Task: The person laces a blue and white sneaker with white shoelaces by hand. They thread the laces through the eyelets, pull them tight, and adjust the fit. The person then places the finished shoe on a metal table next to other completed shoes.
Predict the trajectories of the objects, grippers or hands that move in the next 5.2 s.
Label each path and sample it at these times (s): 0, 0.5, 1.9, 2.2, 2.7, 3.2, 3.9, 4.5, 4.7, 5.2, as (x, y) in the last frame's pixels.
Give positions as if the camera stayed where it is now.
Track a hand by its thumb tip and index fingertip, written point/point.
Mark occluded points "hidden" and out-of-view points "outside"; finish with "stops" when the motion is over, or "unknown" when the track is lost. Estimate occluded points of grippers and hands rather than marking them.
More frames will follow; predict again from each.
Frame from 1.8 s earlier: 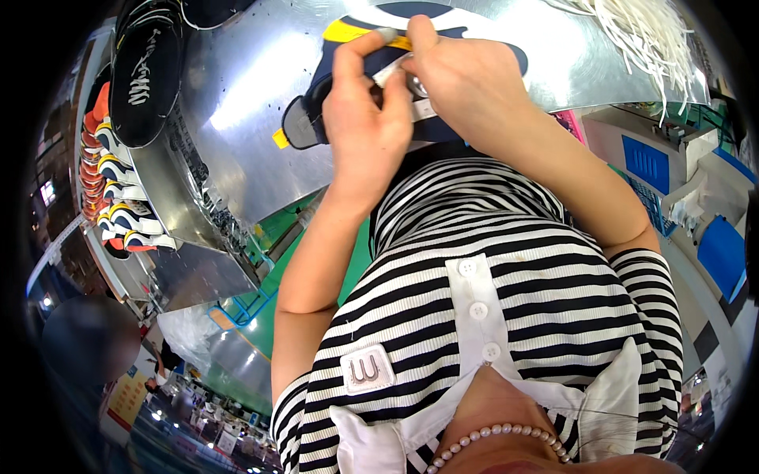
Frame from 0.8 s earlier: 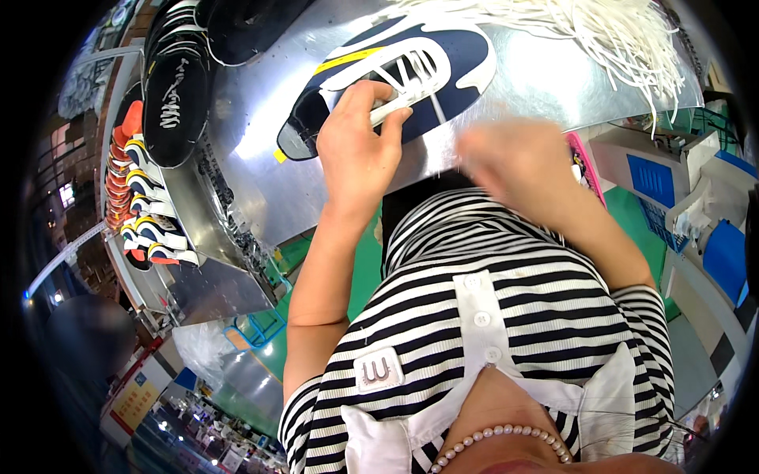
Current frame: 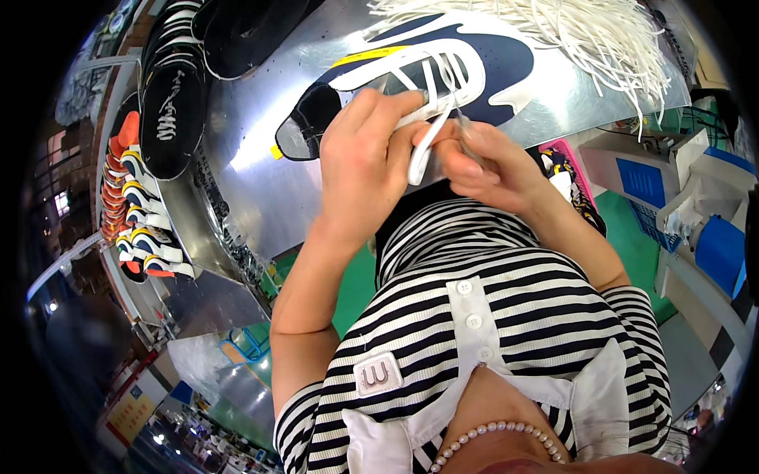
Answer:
navy and white sneaker upper: (401, 83) (391, 73) (392, 101) (394, 113) (384, 125) (398, 127) (387, 134) (395, 134) (396, 134) (398, 128)
white shoelace: (433, 118) (441, 107) (436, 88) (445, 105) (424, 141) (427, 139) (431, 136) (413, 142) (422, 134) (417, 132)
small lacing hook tool: (465, 128) (478, 183) (459, 125) (447, 122) (424, 117) (431, 110) (443, 100) (463, 91) (470, 89) (429, 120)
left hand: (413, 123)/(413, 100) (405, 111)/(406, 85) (437, 127)/(414, 118) (430, 140)/(416, 132) (416, 153)/(409, 149) (433, 160)/(421, 147) (410, 120)/(382, 99) (404, 130)/(387, 99) (399, 128)/(376, 99) (410, 128)/(397, 96)
right hand: (466, 132)/(422, 152) (455, 189)/(455, 187) (458, 126)/(462, 121) (447, 136)/(453, 126) (432, 125)/(425, 117) unknown

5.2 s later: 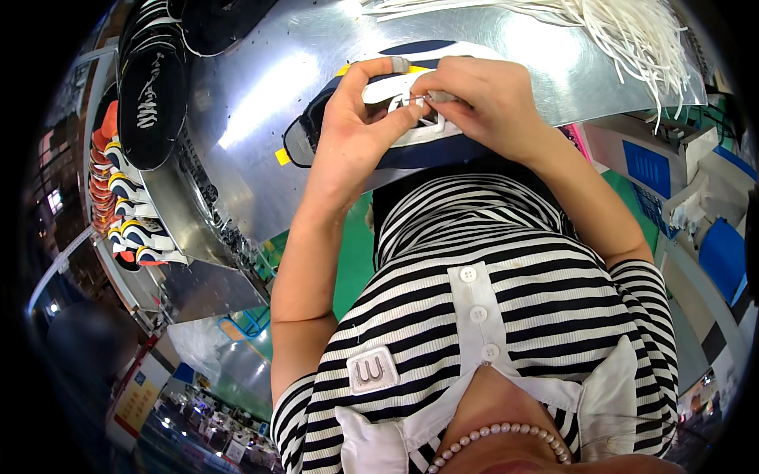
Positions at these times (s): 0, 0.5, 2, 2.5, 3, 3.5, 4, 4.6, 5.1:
navy and white sneaker upper: (403, 104) (403, 93) (397, 90) (401, 107) (407, 104) (418, 90) (262, 153) (166, 106) (161, 106)
white shoelace: (425, 109) (428, 92) (430, 80) (438, 94) (441, 100) (446, 91) (257, 82) (162, 105) (161, 107)
small lacing hook tool: (439, 96) (465, 161) hidden (464, 27) (450, 53) (465, 45) (398, 48) (469, 65) (454, 80)
stack of nested sneaker uppers: (223, 21) (223, 21) (223, 21) (223, 21) (223, 21) (223, 21) (223, 21) (223, 21) outside
left hand: (418, 105)/(402, 67) (394, 84)/(370, 53) (426, 130)/(422, 109) (407, 140)/(393, 139) (404, 88)/(396, 84) (376, 87)/(364, 72) (223, 155)/(221, 123) (200, 56)/(172, 52) unknown
right hand: (432, 97)/(420, 88) (443, 159)/(434, 146) (438, 116)/(449, 117) (452, 42)/(454, 31) (426, 72)/(429, 64) (443, 53)/(444, 55) (392, 58)/(390, 67) (456, 76)/(454, 75) (436, 92)/(437, 83)

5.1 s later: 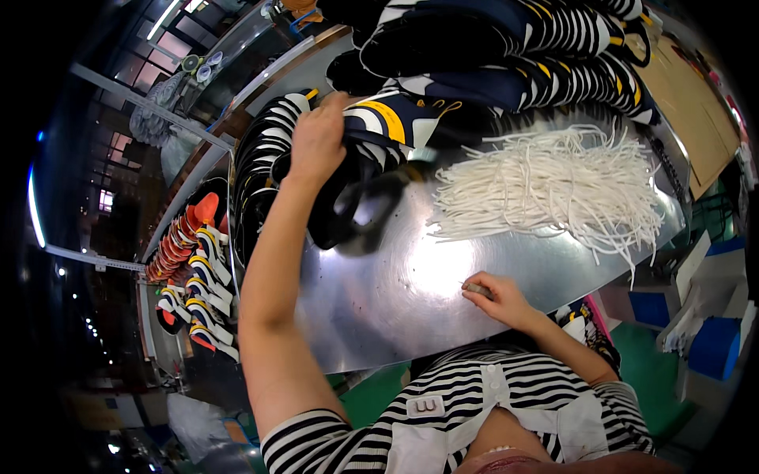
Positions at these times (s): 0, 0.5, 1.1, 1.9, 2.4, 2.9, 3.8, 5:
navy and white sneaker upper: (368, 211) (394, 269) (361, 239) (343, 259) (404, 289) (416, 292) (424, 300) (422, 298)
white shoelace: hidden hidden hidden (559, 135) (583, 345) (523, 297) (452, 300) (464, 299)
small lacing hook tool: (477, 288) (474, 289) (539, 160) hidden hidden (470, 270) (474, 296) (508, 245)
stack of nested sneaker uppers: (368, 148) (367, 189) (378, 175) (362, 184) (362, 238) stops
left hand: (333, 135)/(339, 92) (359, 224)/(354, 218) (418, 204)/(389, 193) (387, 207)/(372, 208) (342, 311)/(360, 282) (393, 315)/(384, 300) (443, 291)/(450, 294) (426, 287)/(439, 285)
right hand: (465, 297)/(466, 290) (463, 295)/(463, 289) (527, 162)/(527, 155) (529, 50)/(524, 50) (620, 325)/(618, 304) (451, 278)/(451, 262) (459, 302)/(468, 289) (492, 267)/(496, 237)

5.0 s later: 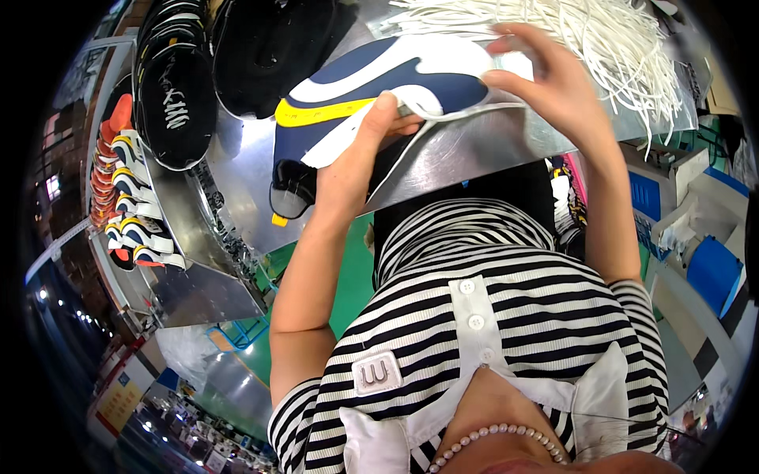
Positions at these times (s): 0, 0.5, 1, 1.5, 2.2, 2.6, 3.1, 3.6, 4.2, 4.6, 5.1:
navy and white sneaker upper: (379, 113) (371, 95) (253, 55) (367, 106) (367, 106) (367, 106) (366, 95) (388, 91) (398, 88) (403, 85) (405, 93)
white shoelace: (445, 116) (419, 79) (398, 82) (497, 77) (469, 117) (314, 39) (564, 105) (482, 129) (448, 74) (442, 65) (443, 70)
small lacing hook tool: (512, 45) (464, 63) (540, 144) (571, 107) outside (622, 35) (660, 97) (569, 127) (463, 28) (476, 113) (447, 108)
left hand: (385, 96)/(404, 99) (406, 133)/(399, 120) (257, 96)/(247, 89) (470, 158)/(481, 125) (593, 71)/(592, 88) (590, 76)/(589, 81) (378, 106)/(367, 89) (402, 115)/(395, 102) (428, 89)/(415, 84) (430, 82)/(419, 85) (429, 113)/(420, 98)
right hand: (489, 70)/(492, 35) (429, 79)/(442, 66) (540, 151)/(538, 142) (539, 114)/(535, 126) outside/(489, 17) (107, 46)/(121, 59) (671, 114)/(631, 94) (532, 137)/(522, 142) (444, 29)/(444, 36) (468, 113)/(471, 109) (453, 109)/(461, 107)

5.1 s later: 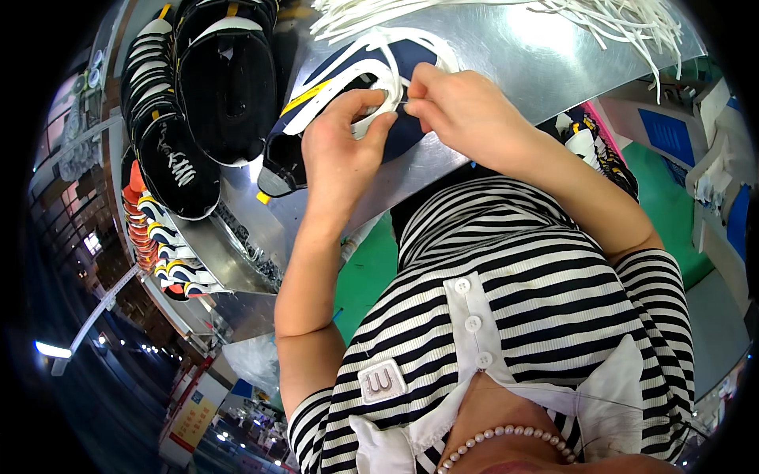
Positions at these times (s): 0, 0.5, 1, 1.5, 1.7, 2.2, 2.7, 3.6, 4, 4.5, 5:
navy and white sneaker upper: (353, 107) (351, 119) (353, 115) (357, 121) (351, 125) (392, 94) (380, 102) (389, 115) (388, 112) (385, 115) (400, 123)
white shoelace: (391, 65) (434, 127) (431, 145) (429, 144) (417, 152) (395, 142) (436, 92) (436, 114) (431, 130) (432, 109) (433, 107)
small lacing hook tool: (409, 103) (428, 65) (451, 25) (454, 43) (453, 50) (492, 17) (471, 31) (441, 83) hidden hidden hidden
left hand: (390, 114)/(378, 102) (387, 144)/(390, 136) (404, 102)/(410, 110) (390, 102)/(393, 101) (324, 121)/(318, 119) (334, 183)/(328, 178) (372, 129)/(345, 105) (400, 93)/(398, 92) (406, 101)/(417, 111) (405, 98)/(394, 84) (320, 195)/(304, 188)
right hand: (415, 103)/(426, 97) (474, 9)/outside (423, 47)/(435, 28) (423, 59)/(436, 45) (420, 69)/(436, 55) (478, 22)/(486, 17) (432, 51)/(426, 45) (443, 86)/(448, 77) (415, 87)/(424, 69) (403, 49)/(401, 38) (414, 31)/(414, 22)

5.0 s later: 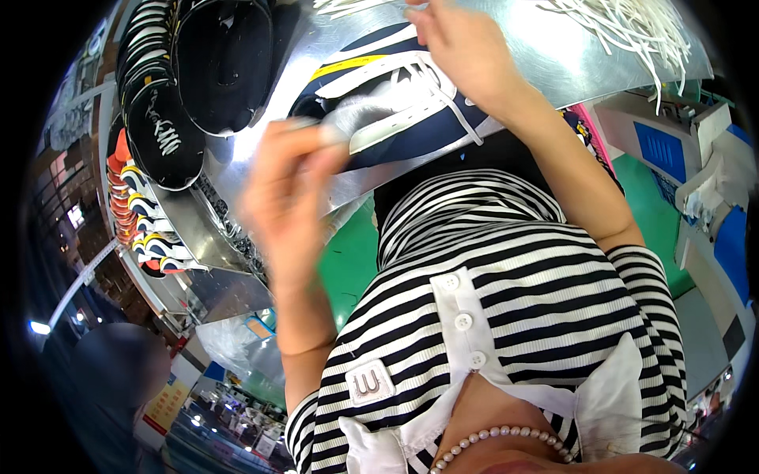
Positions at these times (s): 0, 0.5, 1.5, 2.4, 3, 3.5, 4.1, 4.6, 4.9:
navy and white sneaker upper: (391, 101) (375, 89) (384, 101) (361, 125) (369, 122) (373, 110) (383, 92) (393, 67) (389, 64)
white shoelace: (429, 85) (413, 73) (392, 114) (410, 118) (408, 129) (409, 109) (410, 86) (400, 70) (409, 77)
small lacing hook tool: hidden (440, 118) (415, 107) (389, 69) hidden hidden (475, 67) (465, 75) (460, 80)
left hand: (301, 166)/(284, 157) (402, 118)/(376, 106) (418, 142)/(407, 137) (376, 109)/(347, 97) (378, 114)/(348, 96) (384, 118)/(365, 90) (344, 111)/(330, 80) (384, 103)/(370, 86) (384, 110)/(373, 92)
right hand: (416, 11)/(417, 4) (445, 120)/(445, 105) (419, 109)/(402, 94) (367, 85)/(365, 75) (408, 102)/(414, 88) (387, 107)/(395, 85) (446, 75)/(463, 67) (442, 157)/(448, 146) (438, 100)/(449, 106)

